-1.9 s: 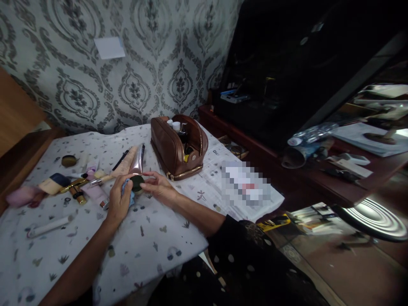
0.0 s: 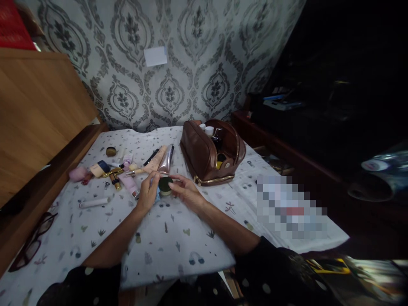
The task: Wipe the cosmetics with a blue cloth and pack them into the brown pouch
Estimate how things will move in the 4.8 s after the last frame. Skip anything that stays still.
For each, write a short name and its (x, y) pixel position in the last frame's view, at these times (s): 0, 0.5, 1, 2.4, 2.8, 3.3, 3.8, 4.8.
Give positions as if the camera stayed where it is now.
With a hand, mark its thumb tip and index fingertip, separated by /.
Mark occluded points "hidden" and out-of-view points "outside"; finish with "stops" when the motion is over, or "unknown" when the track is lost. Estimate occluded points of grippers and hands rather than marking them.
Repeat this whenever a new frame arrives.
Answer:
small jar with dark green lid: (165, 185) (167, 183) (166, 186) (169, 180) (168, 179) (170, 178) (180, 178) (229, 142)
blue cloth: (157, 194) (159, 193) (157, 194) hidden (162, 191) (162, 193) (167, 196) (212, 160)
right hand: (169, 184)/(169, 178) (172, 181)/(168, 179) (172, 182)/(170, 181) (175, 182)/(172, 178) (171, 182)/(167, 174) (170, 184)/(171, 173) (174, 187)/(177, 171) (227, 151)/(221, 138)

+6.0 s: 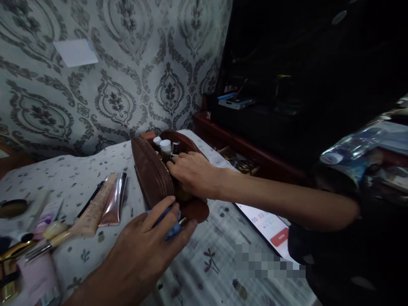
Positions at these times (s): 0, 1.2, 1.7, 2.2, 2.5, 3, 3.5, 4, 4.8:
blue cloth: (171, 226) hidden hidden hidden (176, 244) (147, 272) (99, 284) (71, 283) (60, 282)
left hand: (169, 235)/(193, 220) (171, 229)/(192, 215) (170, 228)/(189, 219) (167, 235)/(187, 221) (159, 240)/(181, 223) (129, 273)/(155, 247) (84, 291)/(108, 257) (62, 290)/(80, 257) (59, 292)/(71, 264)
right hand: (178, 177)/(173, 172) (178, 181)/(172, 176) (177, 175)/(175, 176) (191, 159)/(180, 165) (190, 181)/(175, 183) (168, 222)/(164, 187) (163, 249)/(161, 216) (171, 245)/(163, 228) (179, 181)/(173, 177)

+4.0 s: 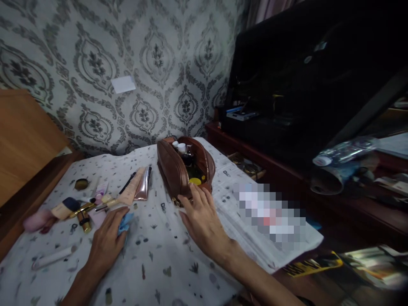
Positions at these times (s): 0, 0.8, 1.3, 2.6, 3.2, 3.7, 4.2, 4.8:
blue cloth: (125, 223) (120, 221) (90, 216) (64, 207) (68, 222) (77, 256) (121, 235) (131, 221)
beige bottle with navy cap: (66, 208) (66, 208) (66, 208) (67, 210) (79, 225) (92, 242) (138, 228) (140, 225)
left hand: (120, 225)/(130, 210) (119, 226)/(125, 212) (90, 214)/(93, 204) (65, 200)/(59, 202) (71, 227)/(70, 215) (89, 256)/(88, 231) (128, 226)/(130, 221) (132, 213)/(138, 211)
right hand: (186, 206)/(181, 196) (192, 172)/(188, 170) (192, 170)/(189, 175) (132, 230)/(126, 233) (133, 233)/(128, 235) (132, 236)/(126, 235) (128, 250)/(127, 219) (131, 244)/(132, 220)

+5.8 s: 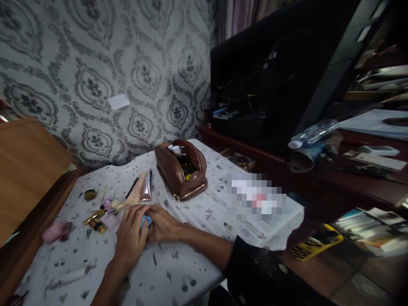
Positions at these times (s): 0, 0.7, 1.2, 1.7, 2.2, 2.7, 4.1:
blue cloth: (146, 221) (134, 232) (137, 236) (137, 229) (136, 222) (141, 222) (141, 223)
beige bottle with navy cap: hidden (142, 229) (143, 218) (149, 207) (147, 206) (148, 214) (148, 215)
left hand: (145, 219)/(150, 207) (138, 209)/(141, 205) (133, 207)/(140, 206) unknown
right hand: (142, 238)/(134, 215) (141, 246)/(135, 225) (138, 235)/(137, 208) (142, 220)/(145, 199) (142, 221)/(146, 199) (145, 227)/(140, 204) (150, 221)/(144, 211)

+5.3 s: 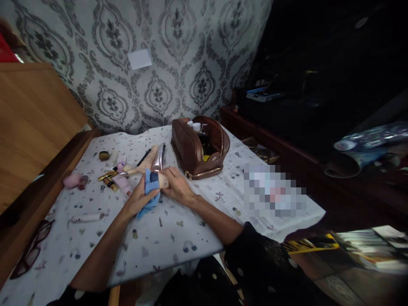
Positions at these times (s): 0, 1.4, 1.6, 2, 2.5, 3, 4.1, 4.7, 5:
blue cloth: (150, 194) hidden hidden (147, 194) (143, 198) (143, 196) (151, 199) (149, 200) (148, 202)
beige bottle with navy cap: (159, 179) (159, 182) (159, 182) (159, 189) (156, 197) (156, 195) (158, 183) stops
right hand: (161, 187)/(157, 175) (160, 174)/(156, 175) (161, 173)/(155, 175) (156, 195)/(156, 185) (157, 211)/(151, 188) (157, 207)/(151, 185) (158, 181)/(156, 173) (159, 190)/(158, 173) (156, 197)/(157, 173)

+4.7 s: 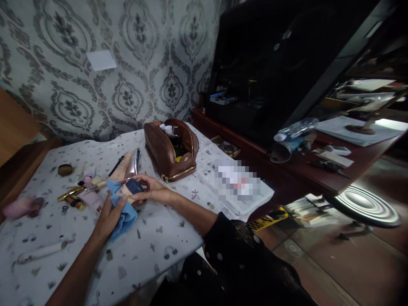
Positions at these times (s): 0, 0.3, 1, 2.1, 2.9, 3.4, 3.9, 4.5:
left hand: (126, 193)/(126, 188) (123, 189)/(127, 192) (122, 187)/(124, 190) (119, 186)/(122, 190) (124, 192)/(126, 195) (120, 189)/(123, 187) (120, 187)/(124, 190) (124, 187)/(129, 189)
right hand: (131, 200)/(130, 181) (129, 208)/(130, 181) (130, 206)/(126, 185) (129, 205)/(125, 185) (128, 207)/(126, 182) (128, 207)/(126, 189) stops

